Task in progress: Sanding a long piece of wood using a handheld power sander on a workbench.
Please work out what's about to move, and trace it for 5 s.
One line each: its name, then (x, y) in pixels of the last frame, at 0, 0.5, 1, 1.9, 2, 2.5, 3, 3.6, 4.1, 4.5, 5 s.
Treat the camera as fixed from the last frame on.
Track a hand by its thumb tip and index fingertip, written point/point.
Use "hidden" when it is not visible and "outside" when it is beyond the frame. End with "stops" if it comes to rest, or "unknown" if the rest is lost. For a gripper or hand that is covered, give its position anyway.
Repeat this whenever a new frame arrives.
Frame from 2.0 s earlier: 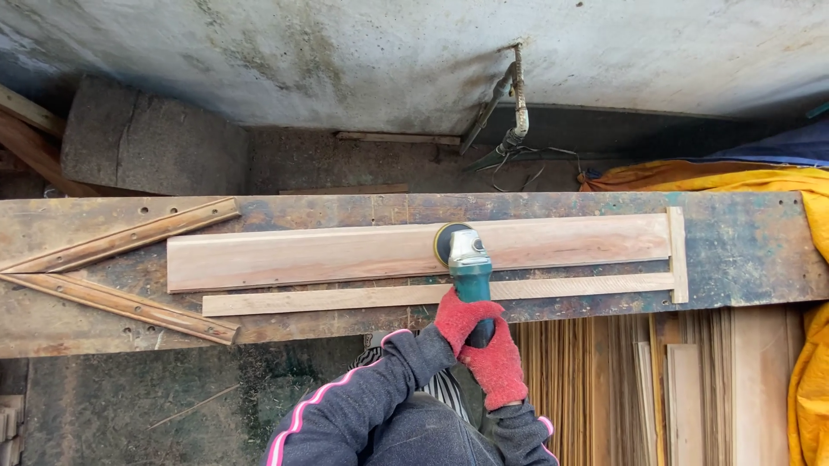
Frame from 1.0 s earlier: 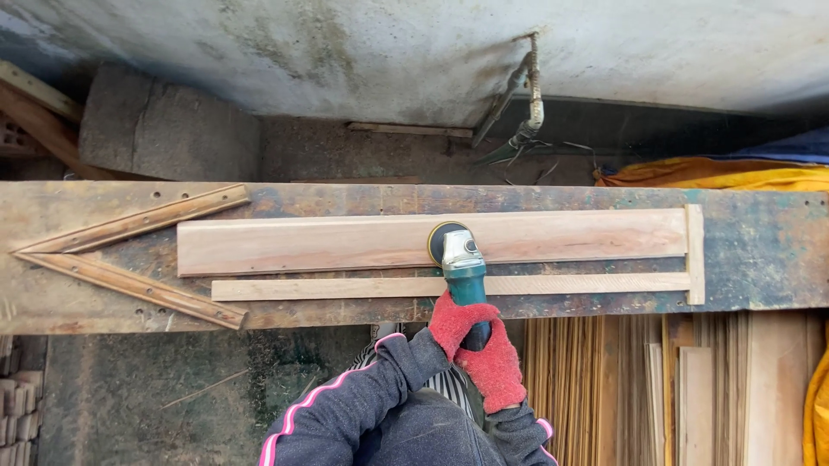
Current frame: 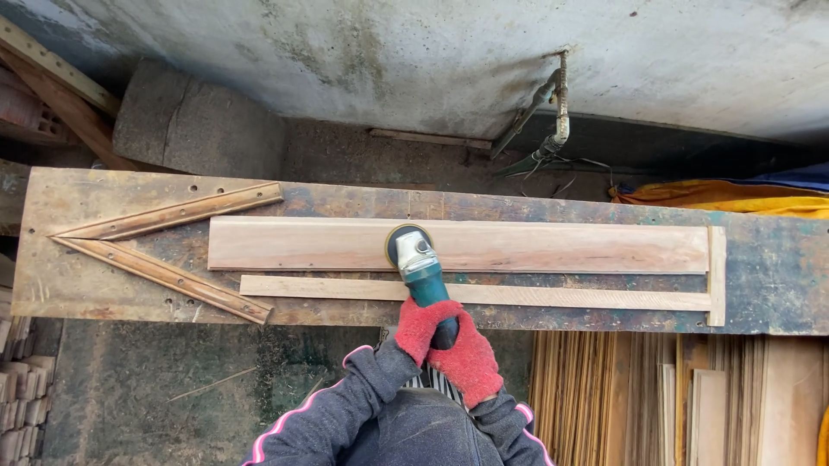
teal handheld power sander: (422, 277) (443, 282) (467, 275) (545, 261) (534, 258) (578, 255) (792, 321) (671, 290) (619, 287) (650, 288) (632, 280)
long wide wooden plank: (460, 246) (460, 246) (460, 246) (460, 246) (460, 246) (460, 246) (461, 230) (420, 239) (411, 244) (407, 236) (407, 236)
left hand: (456, 308)/(445, 298) (472, 316)/(461, 302) (502, 308)/(484, 292) (580, 291)/(550, 276) (574, 289)/(542, 274) (569, 290)/(551, 282) (531, 223)/(528, 213) (383, 224)/(367, 206) (447, 256)/(453, 226) stops
right hand: (425, 356)/(455, 314) (439, 359)/(472, 319) (459, 348)/(491, 316) (543, 329)/(561, 301) (538, 328)/(555, 298) (555, 319)/(571, 305) (723, 353)/(743, 350) (625, 334)/(646, 331) (579, 327)/(606, 328) (610, 327)/(631, 330) (607, 324)/(632, 318)

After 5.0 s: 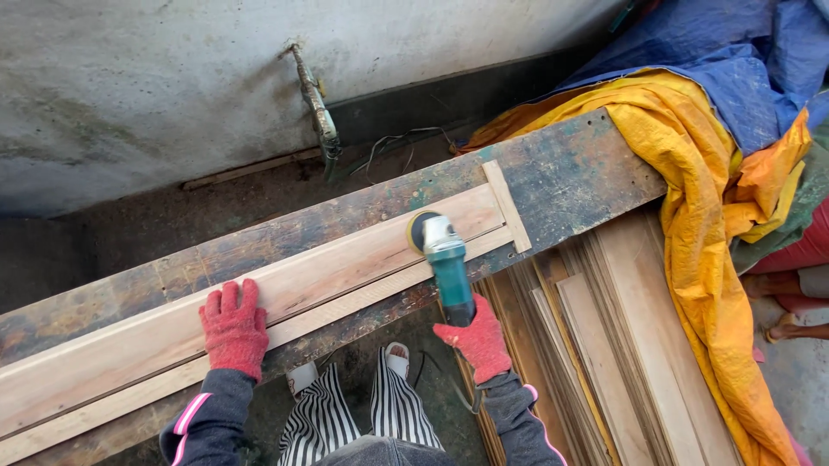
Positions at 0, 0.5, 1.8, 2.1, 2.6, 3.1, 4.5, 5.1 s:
teal handheld power sander: (447, 263) (507, 237) (506, 227) (461, 238) (502, 231) (510, 233) (509, 248) (482, 257)
right hand: (432, 321)/(465, 297) (482, 298)/(509, 276) (484, 285)/(510, 270) (462, 297)/(487, 272) (482, 290)/(508, 275) (488, 291)/(515, 276) (488, 305)/(513, 289) (471, 315)/(496, 297)

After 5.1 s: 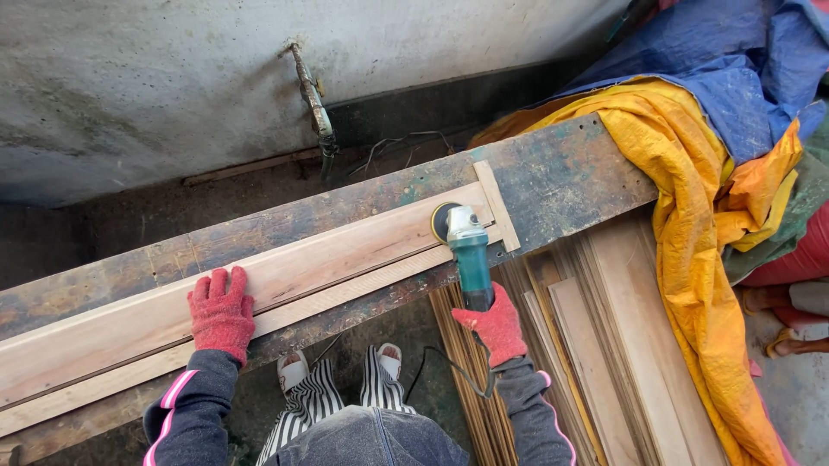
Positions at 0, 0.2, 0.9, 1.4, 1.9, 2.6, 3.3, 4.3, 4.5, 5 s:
teal handheld power sander: (469, 251) (461, 257) (424, 254) (498, 234) (398, 261) (503, 236) (410, 263) (468, 246) (416, 258) (331, 287)
right hand: (455, 308)/(483, 291) (450, 317)/(477, 296) (413, 315)/(446, 287) (473, 290)/(500, 277) (394, 326)/(425, 290) (477, 292)/(504, 280) (403, 328)/(435, 294) (451, 304)/(481, 284) (405, 322)/(438, 291) (323, 358)/(364, 317)

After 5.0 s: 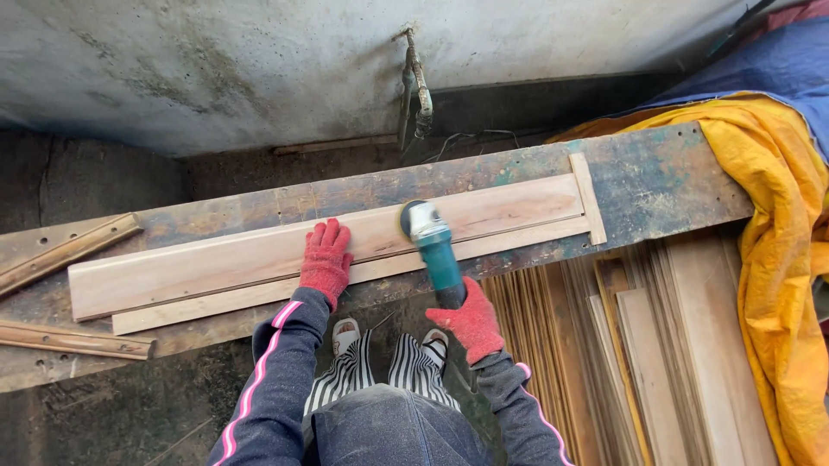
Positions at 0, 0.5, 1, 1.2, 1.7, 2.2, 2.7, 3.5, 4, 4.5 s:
teal handheld power sander: (435, 249) (480, 255) (466, 255) (507, 244) (392, 268) (439, 258) (446, 241) (445, 234) (485, 219) (625, 199)
long wide wooden plank: (334, 246) (334, 246) (334, 246) (334, 246) (334, 246) (334, 246) (334, 246) (334, 246) (334, 246) (353, 223)
left hand: (350, 260)/(347, 230) (347, 265)/(349, 237) (510, 283)/(490, 275) (531, 288)/(503, 274) (434, 302)/(407, 289) (474, 293)/(448, 280) (490, 271)/(462, 260) (488, 265)/(459, 254) (531, 245)/(492, 235) (488, 185)/(467, 166)
right hand: (426, 310)/(458, 282) (461, 315)/(491, 297) (468, 320)/(484, 295) (490, 311)/(508, 295) (400, 338)/(419, 308) (441, 327)/(458, 302) (457, 306)/(473, 279) (460, 296)/(474, 274) (501, 281)/(511, 260) (601, 253)/(608, 241)

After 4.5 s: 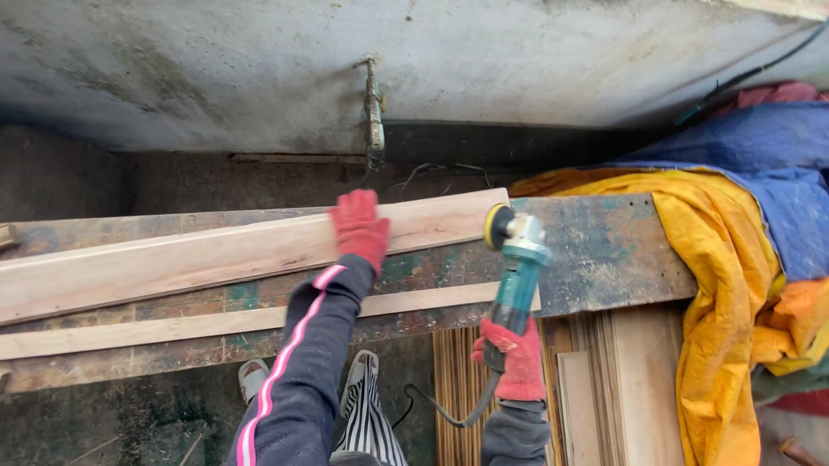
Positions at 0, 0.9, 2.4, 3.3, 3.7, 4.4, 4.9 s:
teal handheld power sander: (521, 269) (488, 284) (453, 293) (400, 296) (362, 291) (393, 297) (277, 305)
long wide wooden plank: (240, 252) (206, 277) stops
left hand: (397, 228)/(377, 204) (484, 322)/(463, 309) (309, 267)/(293, 239) (305, 268)/(294, 234) (239, 307)/(224, 252) stops
right hand: (485, 325)/(501, 310) (452, 338)/(485, 326) (422, 351)/(462, 335) (368, 361)/(408, 341) (327, 358)/(365, 347) (344, 349)/(381, 343) (254, 376)/(305, 344)

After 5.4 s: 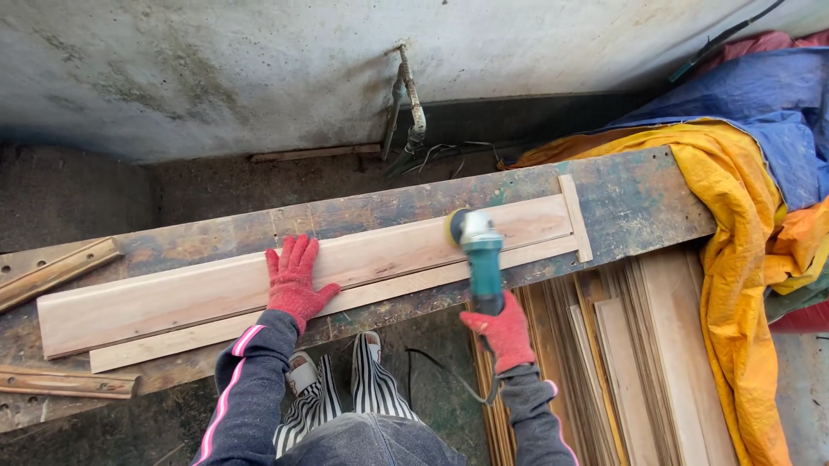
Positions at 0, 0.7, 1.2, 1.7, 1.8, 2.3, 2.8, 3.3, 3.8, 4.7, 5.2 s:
teal handheld power sander: (483, 255) (557, 239) (545, 245) (440, 274) (422, 278) (491, 261) (558, 248) (431, 279) (347, 313) (379, 290) (268, 311)
left hand: (337, 289)/(315, 240) (335, 288)/(314, 240) (336, 288)/(314, 242) (340, 286)/(322, 236) (339, 287)/(324, 236) (336, 291)/(323, 239) (333, 293)/(321, 241) (335, 292)/(323, 241) (218, 305)/(189, 268) (219, 308)/(200, 272) (218, 310)/(199, 272)
right hand: (456, 311)/(484, 297) (526, 286)/(554, 280) (517, 297)/(540, 290) (420, 334)/(449, 315) (404, 339)/(435, 316) (463, 317)/(495, 301) (527, 293)/(552, 289) (417, 344)/(446, 321) (337, 387)/(371, 344) (354, 356)/(387, 341) (248, 390)/(303, 344)

